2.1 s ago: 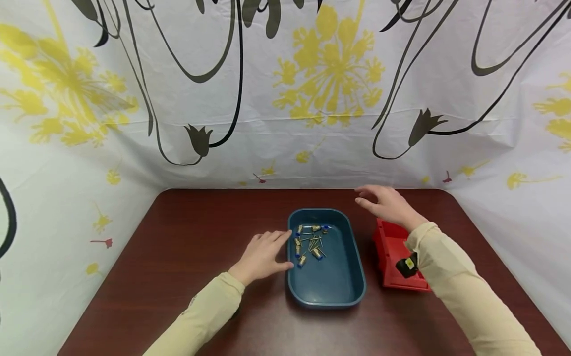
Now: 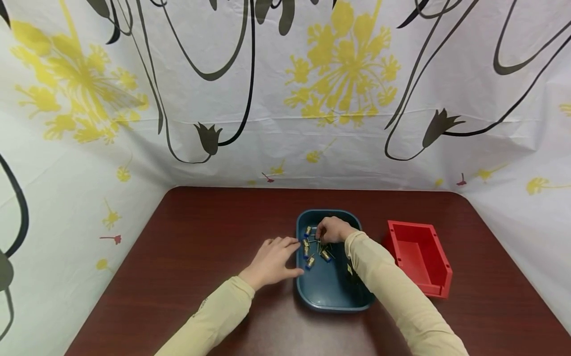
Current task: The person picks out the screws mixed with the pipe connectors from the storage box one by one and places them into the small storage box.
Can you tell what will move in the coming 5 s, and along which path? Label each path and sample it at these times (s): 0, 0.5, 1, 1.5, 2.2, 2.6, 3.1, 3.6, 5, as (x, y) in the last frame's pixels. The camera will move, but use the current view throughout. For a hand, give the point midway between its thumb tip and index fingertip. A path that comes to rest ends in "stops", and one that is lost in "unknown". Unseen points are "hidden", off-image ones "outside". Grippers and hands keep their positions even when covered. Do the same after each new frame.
small brass screw: hidden hidden (321, 241) (321, 237) (330, 225) (342, 221) (359, 217) (399, 217) hidden
right hand: (325, 241) (324, 241) (324, 241) (324, 236) (336, 224) (346, 221) (365, 219) (404, 218) (409, 220)

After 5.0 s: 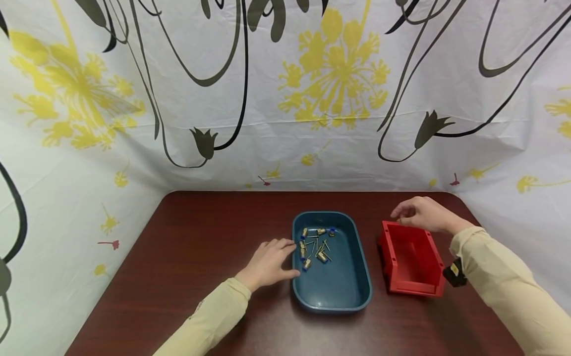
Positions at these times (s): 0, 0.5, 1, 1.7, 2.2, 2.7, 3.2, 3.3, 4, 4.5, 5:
right hand: (402, 220) (369, 211) (334, 215) (315, 224) (312, 235) (311, 243) stops

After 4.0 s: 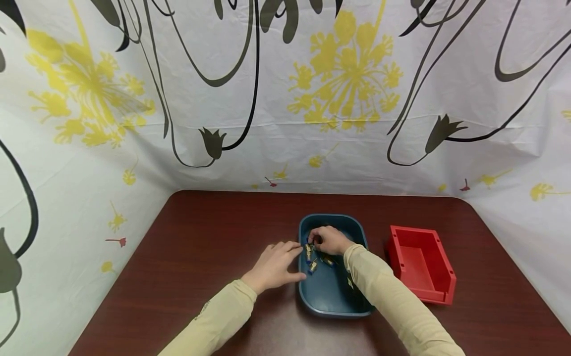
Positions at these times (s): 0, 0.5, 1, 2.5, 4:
small brass screw: (315, 246) (315, 246) (315, 246) (330, 225) (398, 219)
right hand: (318, 245) (318, 245) (317, 245) (334, 225) (403, 221)

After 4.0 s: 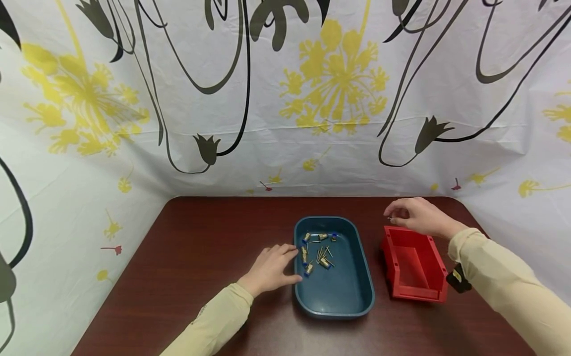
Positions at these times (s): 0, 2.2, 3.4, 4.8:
small brass screw: (389, 219) (400, 262) stops
right hand: (394, 220) (360, 219) (315, 248) (315, 264)

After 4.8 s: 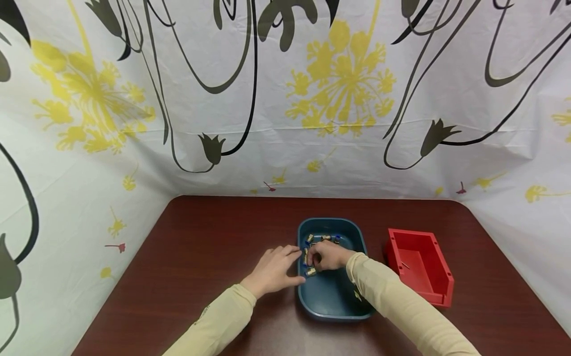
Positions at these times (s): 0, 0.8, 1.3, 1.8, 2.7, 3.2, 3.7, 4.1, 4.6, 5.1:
small brass screw: hidden hidden hidden (318, 253) (326, 236) (336, 229) (351, 220) (366, 218) (385, 218) (404, 221)
right hand: (319, 266) (318, 265) (318, 264) (321, 254) (332, 236) (341, 229) (357, 221) (372, 217) (393, 217) (411, 220)

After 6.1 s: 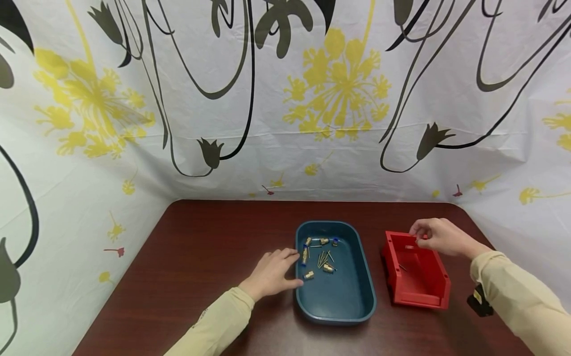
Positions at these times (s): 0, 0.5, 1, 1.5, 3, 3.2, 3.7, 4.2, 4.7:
small brass screw: (415, 238) (402, 269) stops
right hand: (421, 239) (416, 236) (386, 220) (344, 226) (322, 260) stops

